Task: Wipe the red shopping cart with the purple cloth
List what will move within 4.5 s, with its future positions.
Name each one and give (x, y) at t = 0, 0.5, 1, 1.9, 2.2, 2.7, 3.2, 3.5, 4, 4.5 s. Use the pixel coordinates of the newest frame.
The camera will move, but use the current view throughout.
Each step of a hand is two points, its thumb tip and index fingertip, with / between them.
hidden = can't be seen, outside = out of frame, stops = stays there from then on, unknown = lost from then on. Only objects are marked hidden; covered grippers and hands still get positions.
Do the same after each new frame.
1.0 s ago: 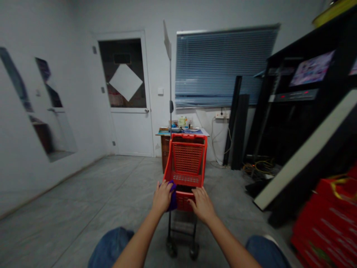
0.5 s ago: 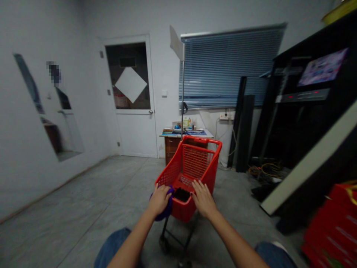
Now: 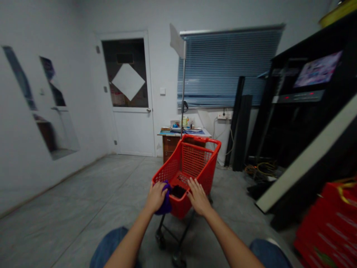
red shopping cart: (189, 175) (189, 174) (188, 174) (183, 174) (187, 174) (198, 180) (203, 181) (203, 180) (201, 178) (200, 180)
purple cloth: (165, 199) (169, 202) (181, 205) (160, 203) (158, 200) (163, 193) (168, 198) (174, 194) (170, 194) (167, 194)
left hand: (166, 189)/(168, 185) (170, 192)/(172, 188) (180, 197)/(182, 192) (161, 191)/(165, 187) (159, 187)/(163, 183) (174, 184)/(174, 180) (171, 184)/(172, 184) (179, 183)/(179, 181) (182, 183)/(180, 179) (170, 183)/(169, 182)
right hand: (187, 191)/(188, 180) (190, 191)/(190, 180) (189, 190)/(189, 180) (185, 176)/(185, 173) (182, 180)/(186, 174) (189, 186)/(192, 177) (191, 188)/(194, 180) (191, 187)/(193, 180) (189, 186)/(192, 177) (197, 181)/(202, 173)

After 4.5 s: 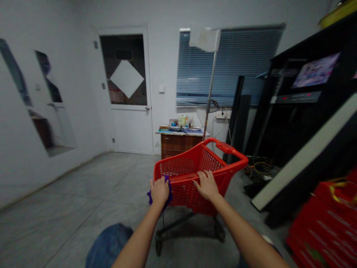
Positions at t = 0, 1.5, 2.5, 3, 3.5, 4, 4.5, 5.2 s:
purple cloth: (164, 192) (187, 184) (179, 183) (178, 183) (193, 183) (191, 183) (201, 184) (201, 183)
left hand: (167, 181)/(166, 180) (191, 177)/(191, 172) (181, 177)/(182, 172) (179, 174)/(181, 171) (192, 175)/(195, 170) (191, 172)/(193, 168) (203, 172)/(205, 168) (203, 172)/(205, 167)
right hand: (194, 179)/(199, 172) (200, 178)/(205, 169) (194, 178)/(201, 169) (209, 176)/(216, 166) (206, 178)/(215, 168) (202, 180)/(208, 168) (209, 180)/(216, 166) (212, 179)/(223, 165)

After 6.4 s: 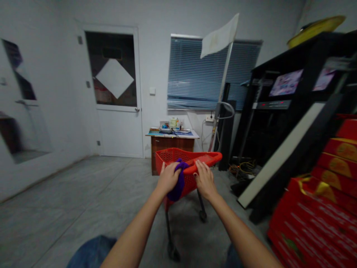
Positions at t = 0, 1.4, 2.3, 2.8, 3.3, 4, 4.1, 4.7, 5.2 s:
purple cloth: (177, 182) (158, 171) (181, 164) (183, 164) (181, 167) (179, 177) (171, 175) (171, 177) (168, 177)
left hand: (179, 168)/(182, 164) (172, 166)/(172, 161) (187, 166)/(188, 158) (187, 169)/(189, 160) (183, 170)/(186, 162) (181, 171)/(183, 164) (173, 168)/(175, 162) (172, 170)/(173, 162) (170, 191)/(175, 184)
right hand: (194, 172)/(196, 161) (203, 172)/(210, 160) (205, 169)/(206, 162) (196, 174)/(198, 163) (186, 178)/(191, 163) unknown

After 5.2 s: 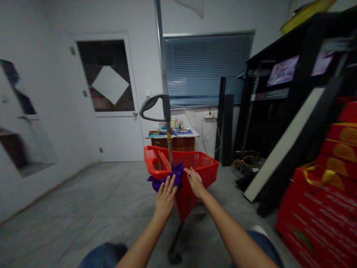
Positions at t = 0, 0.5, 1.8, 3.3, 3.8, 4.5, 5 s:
red shopping cart: (183, 177) (181, 182) (178, 181) (175, 182) (174, 182) (173, 179) (170, 178)
purple cloth: (169, 178) (162, 182) (158, 182) (160, 179) (167, 184) (174, 186) (179, 187)
left hand: (172, 192)/(177, 184) (177, 178)/(176, 170) (172, 178)/(172, 172) (166, 178)/(166, 171) (176, 184)/(177, 176) (178, 183)/(178, 176) (183, 187)/(183, 179)
right hand: (187, 174)/(183, 169) (190, 175)/(188, 172) (186, 183)/(187, 175) (183, 185)/(183, 178) (185, 185)/(184, 179) (189, 190)/(189, 180) (189, 193)/(190, 182)

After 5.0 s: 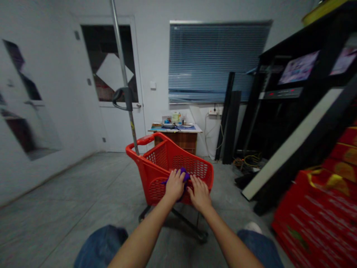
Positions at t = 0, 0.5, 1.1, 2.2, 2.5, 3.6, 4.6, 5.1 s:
purple cloth: (180, 179) (171, 177) (175, 180) (168, 181) (177, 188) (160, 183) (163, 190) (167, 188)
left hand: (183, 180)/(184, 173) (177, 176)/(177, 171) (179, 179)/(180, 173) (173, 178)/(173, 172) (178, 185)/(180, 178) (163, 179)/(166, 174) (168, 189)/(170, 180) (173, 189)/(172, 180)
right hand: (189, 187)/(191, 176) (189, 190)/(191, 178) (187, 194)/(190, 180) (190, 191)/(190, 179) (191, 190)/(189, 182) (182, 192)/(182, 185) (182, 187)/(184, 182) (180, 193)/(181, 183)

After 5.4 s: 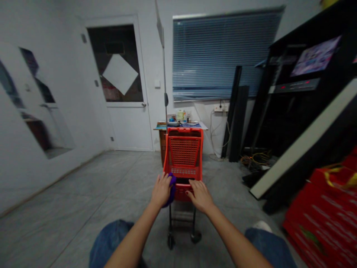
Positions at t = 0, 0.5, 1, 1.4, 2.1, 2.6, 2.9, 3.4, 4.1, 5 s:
red shopping cart: (184, 165) (183, 164) (181, 163) (180, 165) (181, 167) (184, 167) (186, 168) (189, 168) (194, 169) (197, 169)
purple cloth: (170, 189) (177, 189) (178, 185) (170, 190) (174, 197) (174, 195) (168, 196) (169, 198) (165, 198) (168, 194)
left hand: (171, 185)/(173, 177) (177, 186)/(181, 179) (181, 188)/(184, 178) (168, 187)/(173, 179) (175, 189)/(178, 182) (174, 187)/(176, 181) (170, 183)/(172, 179) (171, 187)/(174, 182) (168, 187)/(172, 182) (171, 182)/(174, 178)
right hand: (187, 190)/(188, 181) (188, 190)/(189, 180) (189, 188)/(191, 179) (189, 191)/(190, 182) (185, 187)/(184, 177) (182, 190)/(185, 178) (182, 193)/(184, 180) (185, 184)/(185, 175) (185, 182)/(186, 173) (189, 179)/(192, 170)

